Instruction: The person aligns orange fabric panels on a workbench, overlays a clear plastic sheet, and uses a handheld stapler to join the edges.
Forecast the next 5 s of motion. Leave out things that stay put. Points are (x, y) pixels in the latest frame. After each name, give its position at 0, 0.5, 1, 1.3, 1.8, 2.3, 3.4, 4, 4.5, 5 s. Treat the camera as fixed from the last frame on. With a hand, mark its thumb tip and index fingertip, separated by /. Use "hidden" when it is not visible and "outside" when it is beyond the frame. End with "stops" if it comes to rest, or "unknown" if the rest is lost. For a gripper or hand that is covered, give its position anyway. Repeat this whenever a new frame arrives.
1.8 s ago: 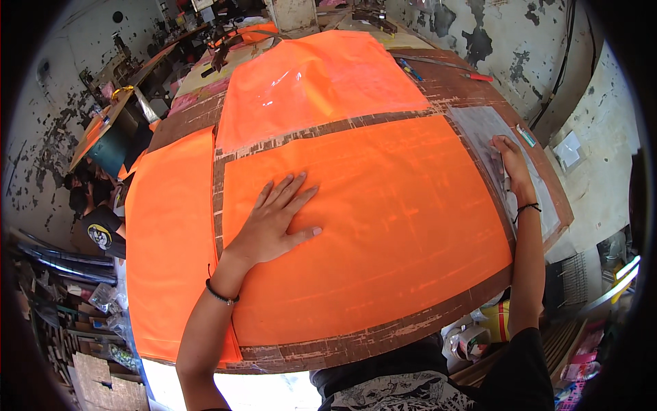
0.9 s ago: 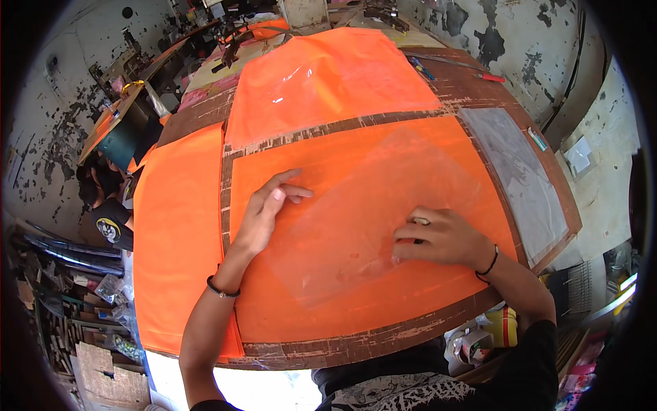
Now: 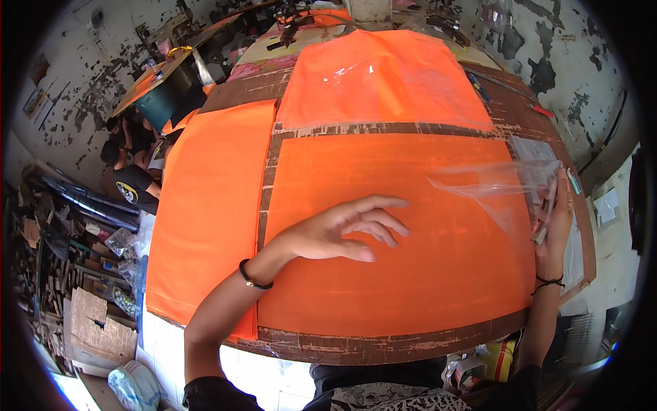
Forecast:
clear plastic sheet: (503, 195) (478, 209) (433, 258) (418, 264) (399, 280) (323, 208) (482, 154) (462, 251) (481, 243) (476, 243)
small metal stapler: (541, 224) (527, 231) (508, 239) (494, 245) (487, 249) (484, 249) hidden hidden hidden hidden
left hand: (368, 253)/(405, 202) (400, 263)/(406, 196) (402, 311)/(425, 247) (416, 298)/(410, 212) (410, 245)/(415, 196) (280, 112)/(275, 83) outside (486, 198)/(482, 156) (499, 168)/(488, 137) (505, 164)/(490, 135)
right hand: (563, 172)/(552, 167) (532, 172)/(522, 178) (487, 216)/(487, 218) (473, 246)/(475, 240) (474, 266)/(476, 248) (460, 279)/(455, 242) (581, 278)/(574, 277) (515, 321)/(509, 326) (532, 312)/(529, 319) (548, 320)/(554, 310)

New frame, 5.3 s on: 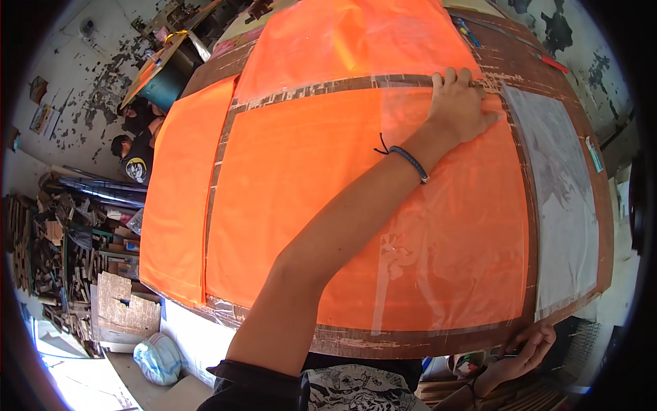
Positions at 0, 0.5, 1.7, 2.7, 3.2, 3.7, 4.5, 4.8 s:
clear plastic sheet: (452, 216) (465, 211) (465, 196) (452, 195) (452, 196) (456, 195) (469, 194) (468, 193)
orange fabric panel: (364, 211) (374, 201) (383, 196) (375, 195) (379, 193) (381, 187) (385, 194) (387, 195)
small metal stapler: hidden hidden (536, 157) (533, 157) (533, 157) (542, 161) (573, 188) (573, 188)
left hand: (494, 117)/(479, 94) (491, 94)/(486, 92) (480, 71)/(469, 72) (401, 81)/(396, 81) (422, 76)/(412, 82) (463, 65)/(451, 75) (477, 62)/(466, 69) (497, 63)/(479, 72)
right hand: (539, 332)/(542, 322) (583, 255)/(586, 245) (508, 150)/(510, 153) (512, 145)/(514, 153) (511, 148)/(513, 155) (519, 147)/(518, 151) (517, 138)/(513, 145) (516, 138)/(510, 142)

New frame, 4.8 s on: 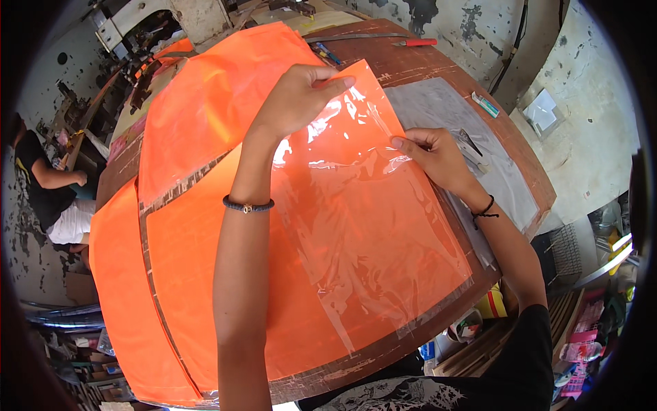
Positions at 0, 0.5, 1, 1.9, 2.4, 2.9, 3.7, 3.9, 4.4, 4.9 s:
left hand: (352, 82)/(339, 97) (359, 70)/(341, 94) (353, 69)/(340, 87) (347, 70)/(337, 88) (345, 63)/(323, 89) (341, 62)/(316, 88) (336, 64)/(329, 83) (336, 64)/(331, 82) (334, 64)/(320, 88) (329, 64)/(320, 85)
right hand: (395, 140)/(393, 144) (398, 138)/(394, 141) (398, 140)/(398, 152) (402, 138)/(401, 148) (396, 161)/(395, 160) (393, 167)/(388, 161) (397, 159)/(395, 163) (397, 156)/(396, 162) (398, 157)/(399, 168) (398, 172)/(395, 169)

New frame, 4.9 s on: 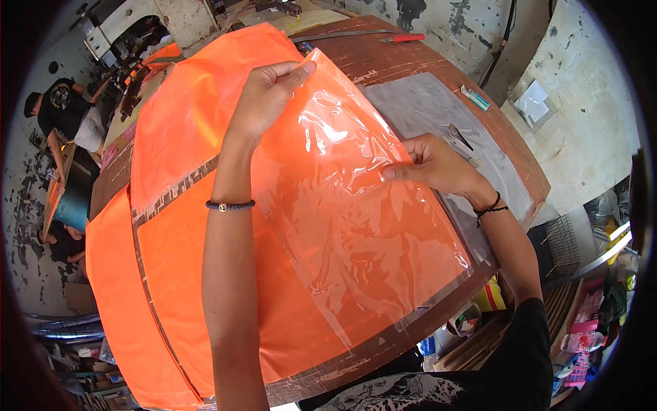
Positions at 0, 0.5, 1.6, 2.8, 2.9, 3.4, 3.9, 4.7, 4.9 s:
clear plastic sheet: (354, 206) (336, 195) (288, 146) (322, 146) (362, 143) (517, 39) (352, 180) (314, 199) (333, 202)
orange fabric panel: (291, 238) (274, 237) (262, 254) stops
left hand: (313, 64)/(305, 85) (268, 52)/(259, 81) (163, 51)/(179, 57) (223, 83)/(219, 80) (260, 91)/(246, 59) outside unknown
right hand: (386, 170)/(383, 167) (401, 184)/(414, 187) (408, 139)/(409, 143) (446, 86)/(438, 90) (462, 74)/(451, 80) unknown

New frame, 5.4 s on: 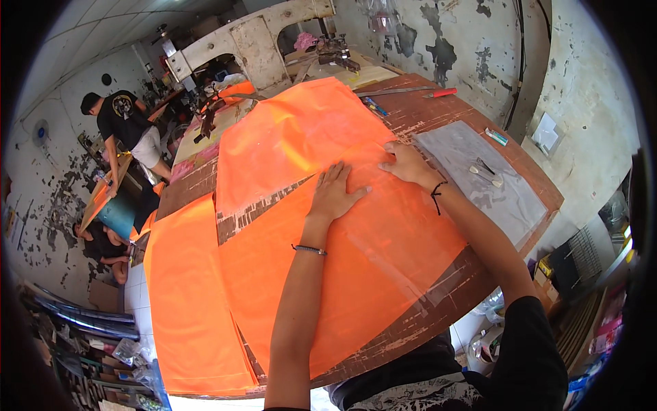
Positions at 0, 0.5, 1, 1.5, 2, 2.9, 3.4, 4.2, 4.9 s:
clear plastic sheet: (395, 226) (396, 216) (408, 204) (409, 193) (387, 261) (395, 267) (390, 261) (394, 266) (390, 255)
orange fabric panel: (334, 262) (331, 259) (330, 247) (312, 251) (305, 299) (331, 282) (338, 274) (345, 276) (350, 264)
left hand: (370, 188)/(347, 162) (349, 174)/(326, 148) (246, 209)/(228, 198) (124, 200)/(128, 219) (194, 256)/(187, 248) (374, 174)/(371, 176) (376, 166)/(374, 167) (370, 158)/(372, 164) (346, 139)/(348, 148)
right hand: (381, 163)/(385, 142) (372, 155)/(379, 144) (446, 128)/(438, 119) (444, 108)/(441, 114) (376, 184)/(379, 171) (390, 176)/(399, 187) (390, 169)/(390, 174) (452, 262)/(455, 261) (456, 266)/(456, 264)

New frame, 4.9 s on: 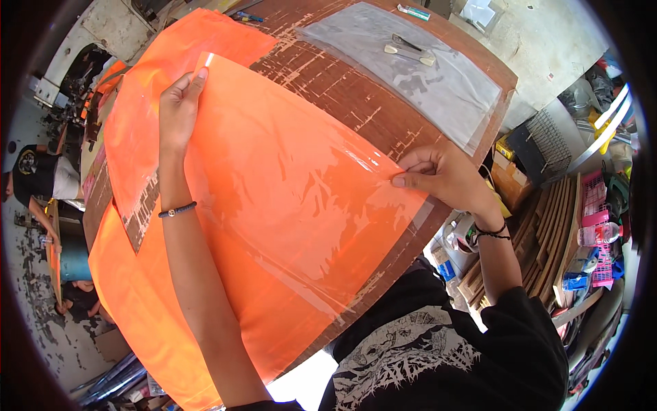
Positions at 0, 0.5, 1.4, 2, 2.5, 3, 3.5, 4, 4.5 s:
orange fabric panel: (257, 221) (239, 242) (254, 244) (252, 238) (254, 239) (252, 236) (251, 230) (256, 227) (258, 229)
left hand: (204, 68)/(212, 77) (215, 103)/(219, 105) (193, 148)/(191, 147) (194, 142)/(190, 150) (226, 93)/(220, 102) (229, 91)/(226, 97) (227, 87)/(225, 95) (218, 85)/(220, 91) (212, 85)/(220, 91)
right hand: (398, 179)/(398, 174) (399, 179)/(397, 172) (407, 173)/(406, 162) (409, 180)/(406, 167) (415, 184)/(413, 170) (413, 184)/(412, 168) (414, 186)/(412, 170) stops

